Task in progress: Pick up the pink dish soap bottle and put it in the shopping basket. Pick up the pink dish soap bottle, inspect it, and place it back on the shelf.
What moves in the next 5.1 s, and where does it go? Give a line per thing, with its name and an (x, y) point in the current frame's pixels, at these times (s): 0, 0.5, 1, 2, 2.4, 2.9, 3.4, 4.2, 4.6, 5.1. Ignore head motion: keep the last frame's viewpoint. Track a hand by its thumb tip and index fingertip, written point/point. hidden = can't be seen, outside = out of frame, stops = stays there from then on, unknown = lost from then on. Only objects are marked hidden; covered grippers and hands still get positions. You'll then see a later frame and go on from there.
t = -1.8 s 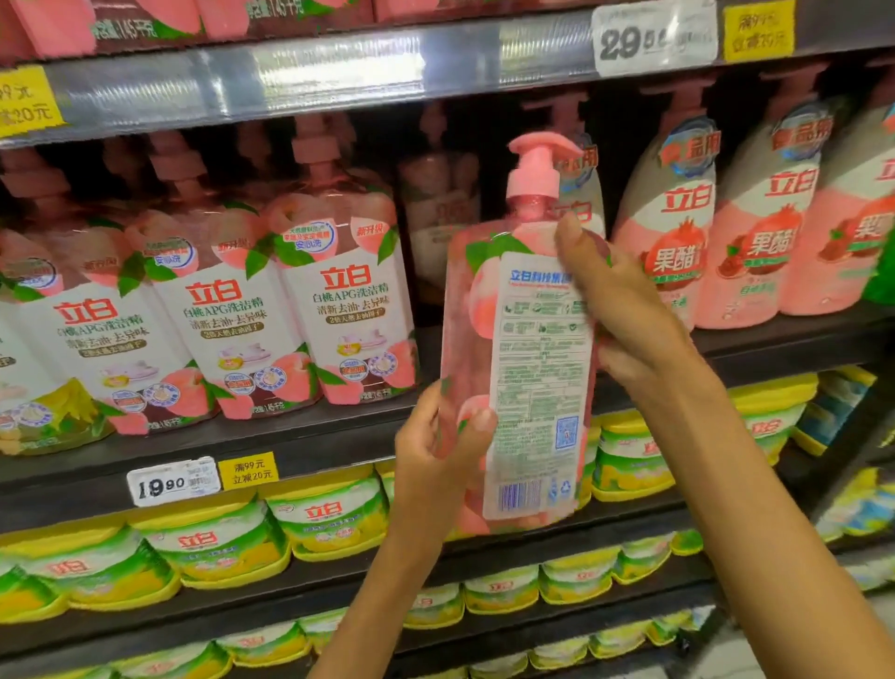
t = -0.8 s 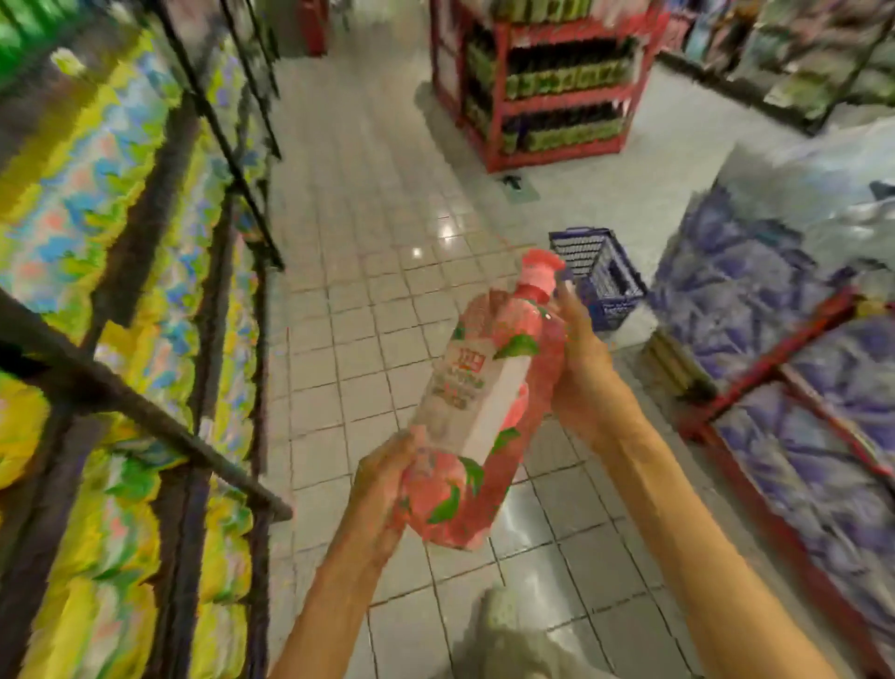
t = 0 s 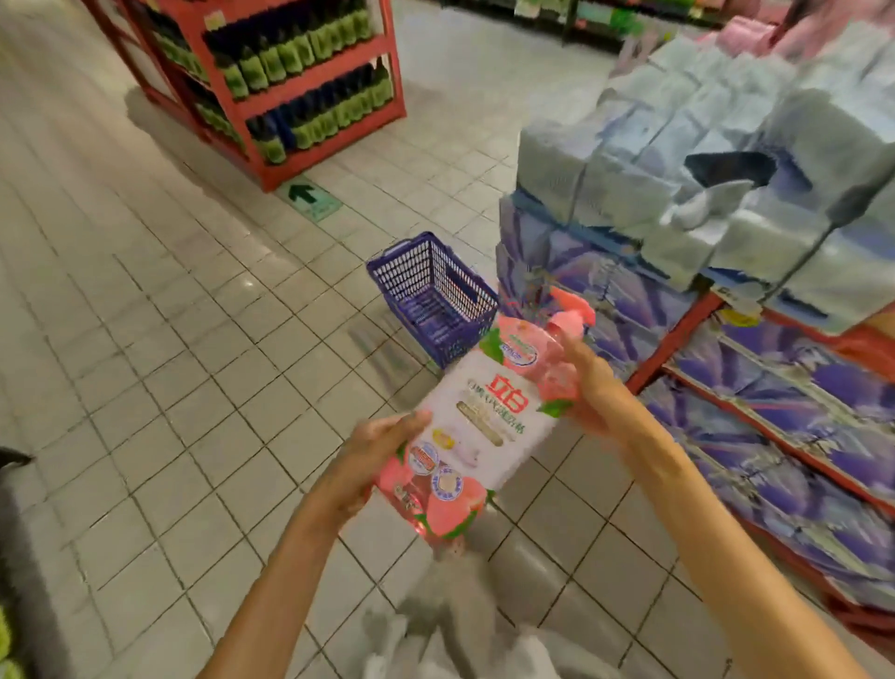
clear pink peach dish soap bottle: (482, 420) (446, 262) (436, 276) (440, 310) (440, 310) hidden hidden hidden hidden hidden
left hand: (430, 403)/(443, 426) (399, 238)/(408, 255) (415, 253)/(413, 264) (417, 281)/(419, 283) (410, 214)/(413, 219) (501, 423)/(494, 430) outside unknown
right hand: (546, 334)/(515, 358) (478, 215)/(470, 224) (460, 258)/(448, 261) (455, 287)/(452, 287) (456, 237)/(460, 241) (299, 603)/(316, 606) outside unknown

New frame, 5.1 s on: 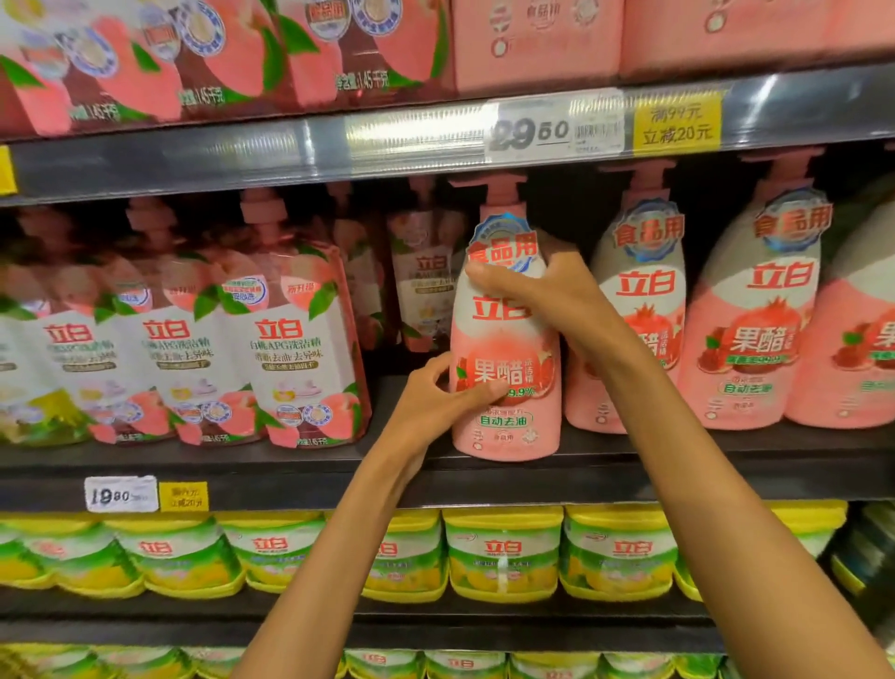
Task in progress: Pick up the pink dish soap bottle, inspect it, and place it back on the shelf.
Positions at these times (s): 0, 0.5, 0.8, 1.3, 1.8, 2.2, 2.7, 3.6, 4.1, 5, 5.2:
pink and white pomegranate dish soap bottle: (505, 336) (501, 390) (520, 424) (517, 473) (517, 480) (535, 476) (532, 466) (498, 325) (497, 313) (498, 318) (505, 319)
left hand: (510, 385)/(490, 355) (489, 426)/(498, 412) (473, 451)/(512, 430) (507, 558)/(502, 569) (506, 523)/(517, 499) (467, 495)/(522, 480) (488, 502)/(531, 487) (494, 405)/(473, 356) (495, 387)/(469, 340) (495, 388)/(470, 339) (535, 387)/(521, 341)
right hand: (466, 270)/(476, 269) (494, 251)/(476, 271) (531, 257)/(465, 274) (554, 307)/(503, 329) (527, 337)/(505, 358) (531, 343)/(510, 331) (513, 346)/(494, 343) (484, 273)/(493, 272) (494, 271)/(505, 298) (581, 276)/(581, 257) (676, 234)/(703, 209)

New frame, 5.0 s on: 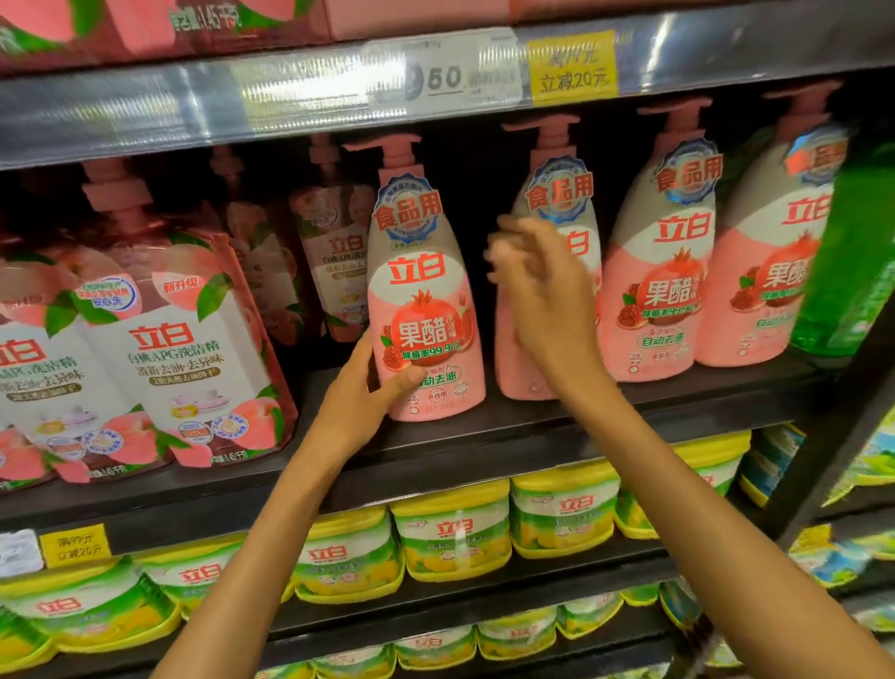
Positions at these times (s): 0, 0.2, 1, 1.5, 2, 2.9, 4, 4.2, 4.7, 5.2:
pink and white pomegranate dish soap bottle: (552, 273) (552, 273) (591, 320) (600, 359) (608, 369) (673, 358) (649, 373) (653, 381) (637, 397) (599, 349)
left hand: (426, 371)/(396, 322) (465, 366)/(445, 318) (600, 372)/(562, 357) (535, 381)/(573, 369) (545, 391)/(590, 391) (635, 444)/(589, 376) (696, 445)/(624, 379) (640, 387)/(652, 376) (605, 380)/(694, 391) (614, 374)/(581, 366)
right hand: (499, 244)/(498, 224) (587, 192)/(610, 165) (576, 220)/(567, 238) (584, 247)/(562, 252) (619, 238)/(588, 249) (701, 386)/(659, 268) (624, 267)/(627, 245) (623, 270)/(596, 283) (591, 299)/(567, 320) (597, 269)/(570, 247)

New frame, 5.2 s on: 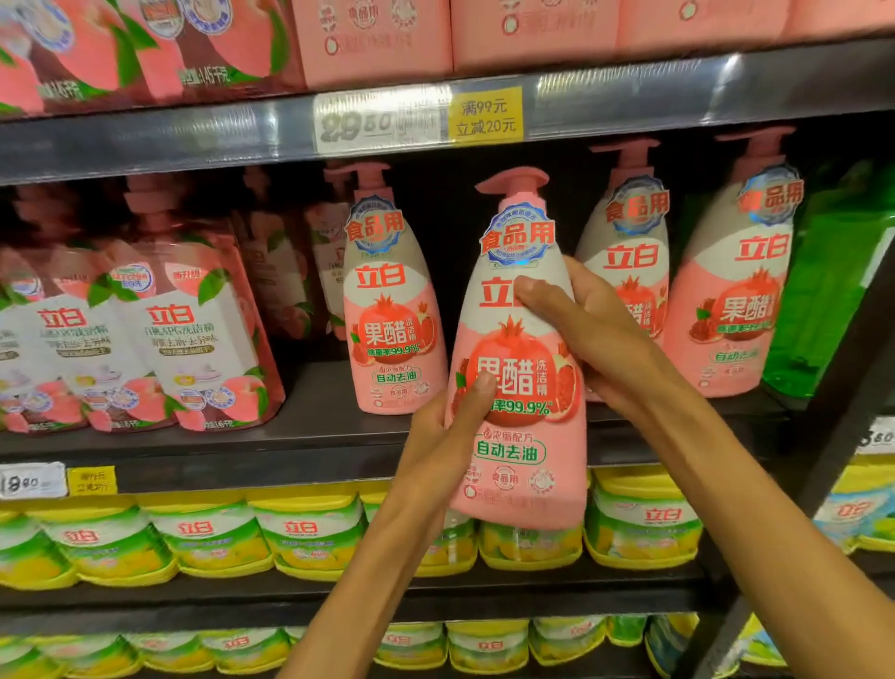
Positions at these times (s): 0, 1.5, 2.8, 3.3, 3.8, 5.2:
pink and white pomegranate dish soap bottle: (516, 357) (500, 296) stops
pink and white pomegranate dish soap bottle: (626, 273) (626, 273) (669, 326) (649, 375) (650, 387) (697, 375)
left hand: (509, 377)/(509, 373) (505, 382)/(448, 338) (653, 364)/(620, 357) (591, 386)/(629, 385) (568, 387)/(620, 392) (707, 423)/(707, 408)
right hand: (509, 285)/(503, 266) (475, 269)/(509, 256) (672, 238)/(640, 252) (627, 267)/(611, 267) (650, 264)/(618, 287) (725, 253)/(629, 275)

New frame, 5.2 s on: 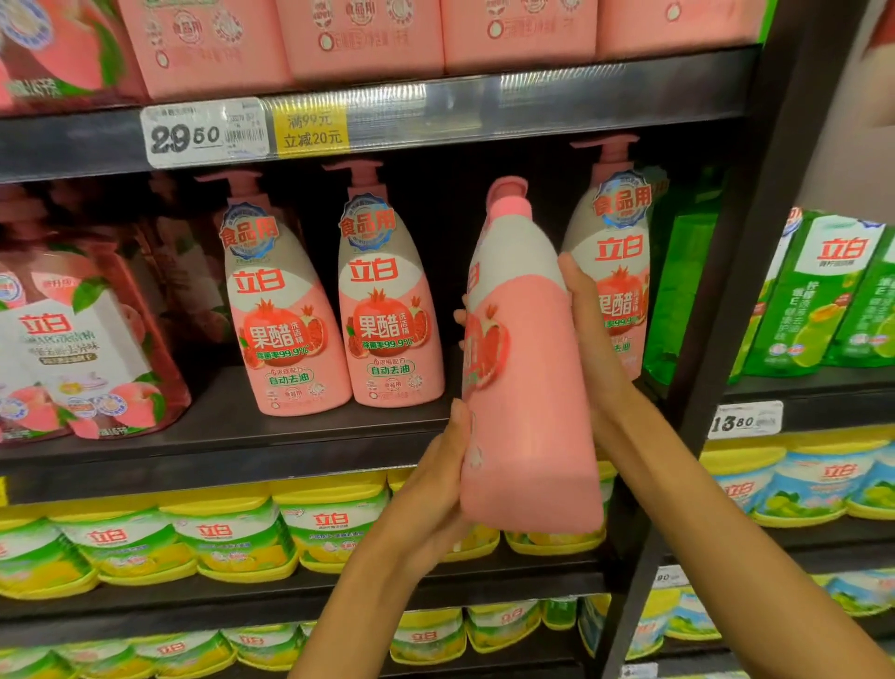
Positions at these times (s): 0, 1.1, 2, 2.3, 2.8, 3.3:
pink and white pomegranate dish soap bottle: (523, 371) (514, 339) (491, 294) (488, 279) (490, 287) (490, 287)
pink and white pomegranate dish soap bottle: (611, 273) (611, 273) (611, 273) (611, 273) (611, 273) (599, 300)
left hand: (496, 417)/(538, 401) (541, 439)/(494, 372) (517, 371)/(434, 328) (511, 361)/(442, 325) (527, 378)/(514, 322) (596, 408)/(542, 344)
right hand: (548, 257)/(488, 277) (510, 288)/(517, 256) (496, 265)/(512, 235) (487, 263)/(507, 250) (576, 241)/(644, 211) (550, 264)/(630, 225)

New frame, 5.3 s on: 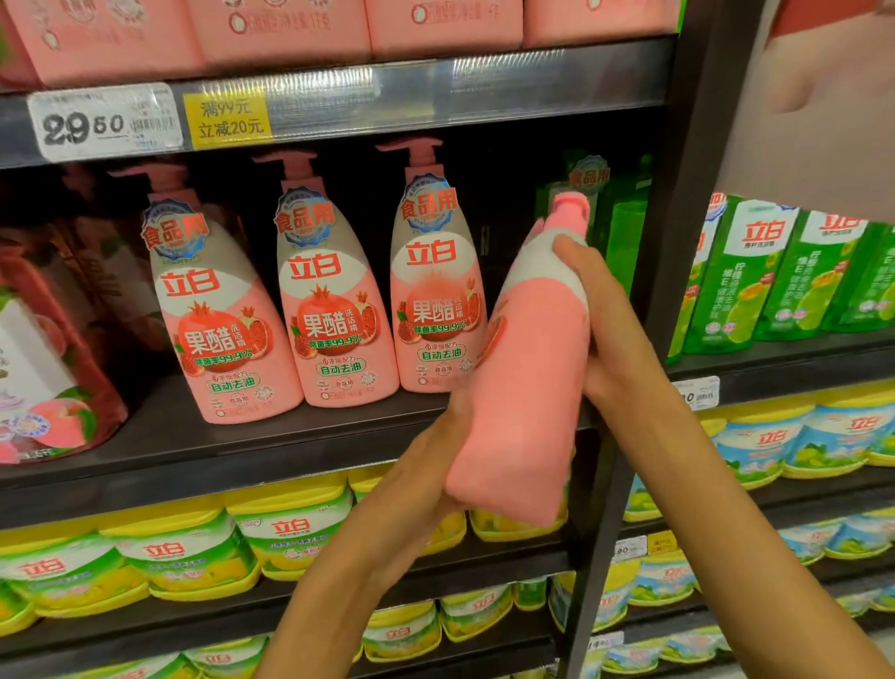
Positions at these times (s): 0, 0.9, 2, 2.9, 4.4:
pink and white pomegranate dish soap bottle: (529, 371) (533, 350) (529, 315) (554, 289) (538, 266)
left hand: (473, 398)/(529, 399) (553, 459)/(502, 359) (518, 383)/(496, 332) (567, 357)/(504, 308) (455, 256)/(412, 255)
right hand: (547, 241)/(525, 255) (499, 418)/(545, 269) (511, 266)/(527, 235) (542, 221)/(557, 212) (535, 236)/(564, 214)

